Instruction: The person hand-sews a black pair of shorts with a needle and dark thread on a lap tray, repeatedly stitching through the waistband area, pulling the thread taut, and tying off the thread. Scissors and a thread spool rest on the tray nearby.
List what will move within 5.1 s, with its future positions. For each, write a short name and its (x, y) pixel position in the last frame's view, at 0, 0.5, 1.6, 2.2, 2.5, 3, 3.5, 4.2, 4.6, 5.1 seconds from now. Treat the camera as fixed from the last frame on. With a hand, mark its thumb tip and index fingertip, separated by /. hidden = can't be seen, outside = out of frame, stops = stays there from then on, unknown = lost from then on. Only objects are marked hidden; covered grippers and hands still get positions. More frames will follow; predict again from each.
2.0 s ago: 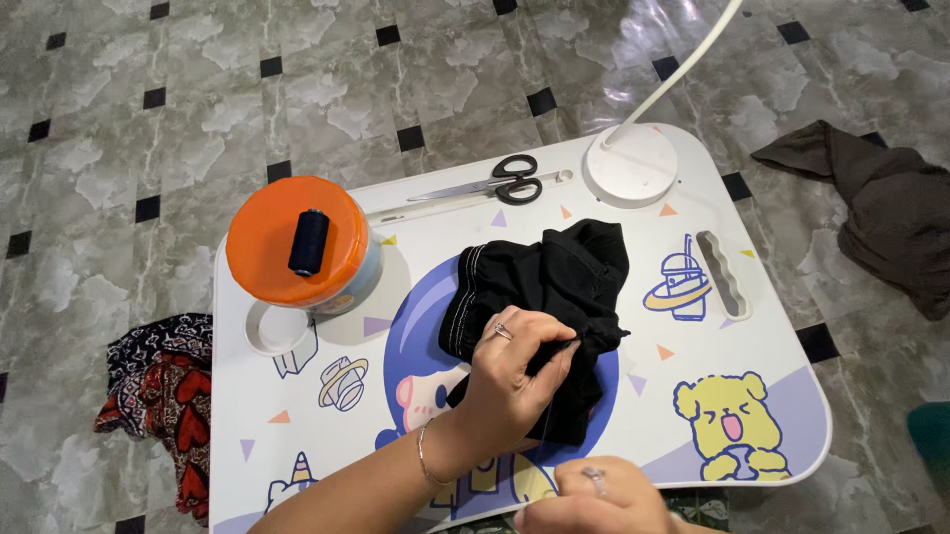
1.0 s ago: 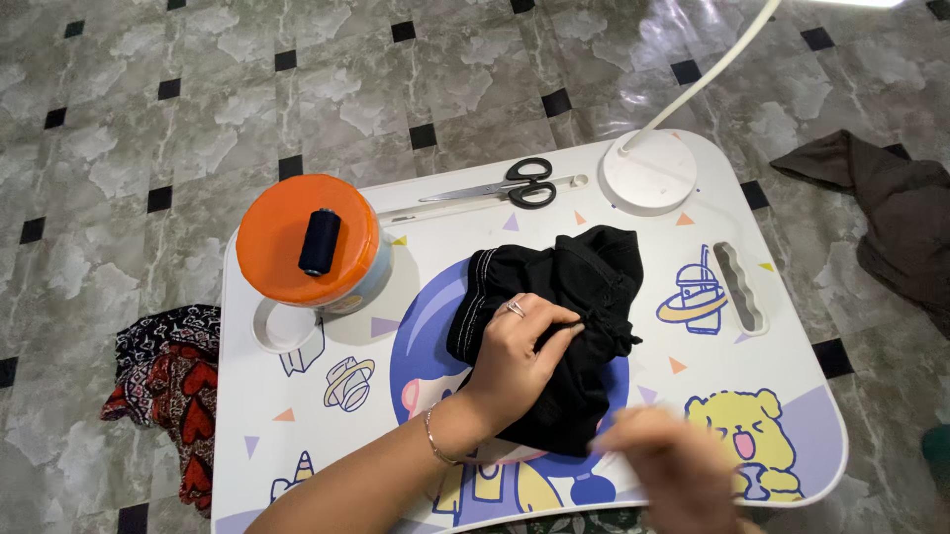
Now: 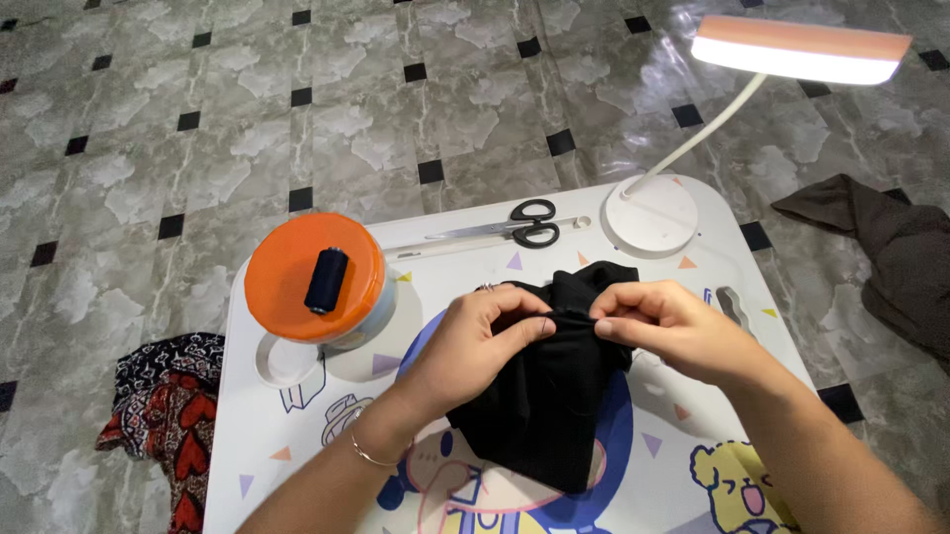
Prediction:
black shorts: (549, 363) (559, 356) (562, 338) (561, 334) (559, 327) (560, 332) stops
sewing needle with dark thread: (592, 319) hidden (580, 359) (577, 357) (578, 357) (586, 340) (638, 275) (718, 246) (722, 252) (590, 344)
left hand: (544, 328)/(546, 325) (545, 336)/(546, 332) (570, 364)/(564, 355) (570, 358)/(554, 349) (571, 357)/(560, 348) (574, 362)/(574, 349) (579, 358)/(585, 362) (554, 335)/(566, 339) (552, 334)/(563, 341) (564, 344)/(575, 348)
right hand: (598, 329)/(591, 334) (771, 280)/(774, 278) (601, 378)/(593, 355) (590, 377)/(589, 353) (596, 375)/(602, 349) (596, 353)/(592, 329) (658, 261)/(650, 265) (750, 228)/(754, 222) (739, 235)/(743, 226) (603, 363)/(612, 347)

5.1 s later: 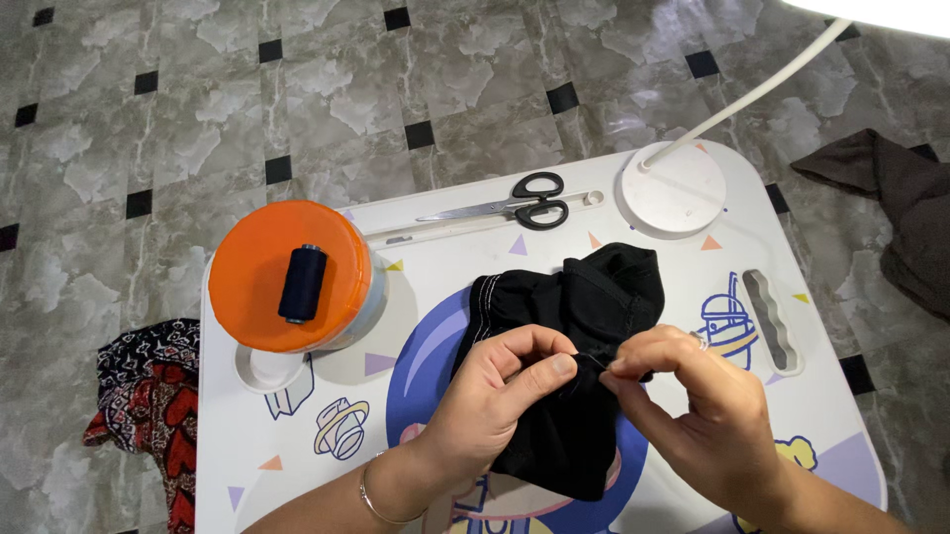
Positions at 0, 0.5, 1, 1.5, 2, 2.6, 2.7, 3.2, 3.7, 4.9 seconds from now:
black shorts: (570, 353) (571, 353) (571, 353) (571, 353) (572, 348) (559, 346) (561, 350) (560, 336) stops
sewing needle with dark thread: (597, 362) (595, 364) (596, 366) (591, 371) (631, 362) (619, 368) (617, 369) (607, 374) (616, 350) (610, 401)
left hand: (567, 365)/(580, 367) (566, 357)/(578, 361) (566, 355)/(578, 359) (569, 360)/(580, 364) (570, 362)/(574, 363) (546, 328)/(540, 320) (551, 341)/(546, 332) (584, 388)/(577, 374) (588, 400)/(580, 385) (576, 388)/(574, 368)
right hand: (611, 383)/(622, 368) (610, 386)/(624, 377) (610, 390)/(624, 379) (604, 391)/(623, 384) (657, 375)/(641, 368) (877, 295)/(865, 284) (871, 297)/(862, 284) (605, 415)/(621, 364) (630, 363)/(630, 357) (634, 396)/(619, 402)

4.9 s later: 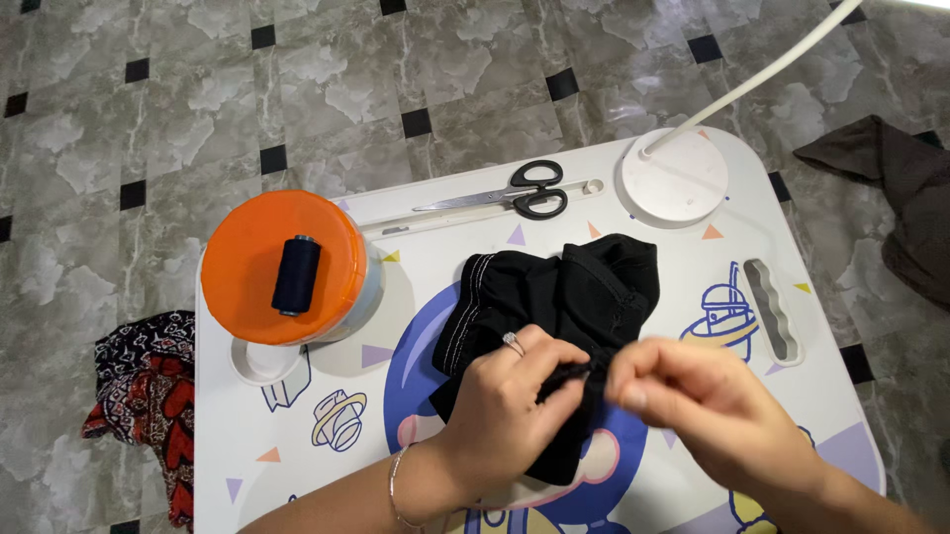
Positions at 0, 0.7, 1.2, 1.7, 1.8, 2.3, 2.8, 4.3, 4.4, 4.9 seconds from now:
sewing needle with dark thread: (610, 398) (676, 291) (687, 338) (595, 372) (596, 373) (593, 379) (594, 381) (596, 381) (587, 363) (593, 360)
left hand: (576, 384)/(574, 364) (583, 372)/(572, 346) (580, 364)/(573, 350) (582, 373)/(569, 357) (582, 374)/(568, 359) (582, 379)/(570, 372) (583, 382)/(569, 373) (579, 381)/(575, 368) (583, 385)/(581, 372) (590, 385)/(588, 369)
right hand: (634, 392)/(620, 399) (700, 297)/(688, 300) (692, 338)/(698, 327) (617, 390)/(613, 370) (617, 391)/(612, 370) (611, 408)/(606, 384) (613, 417)/(603, 392) (611, 398)/(643, 378) (615, 393)/(657, 379) (607, 366)/(599, 361)

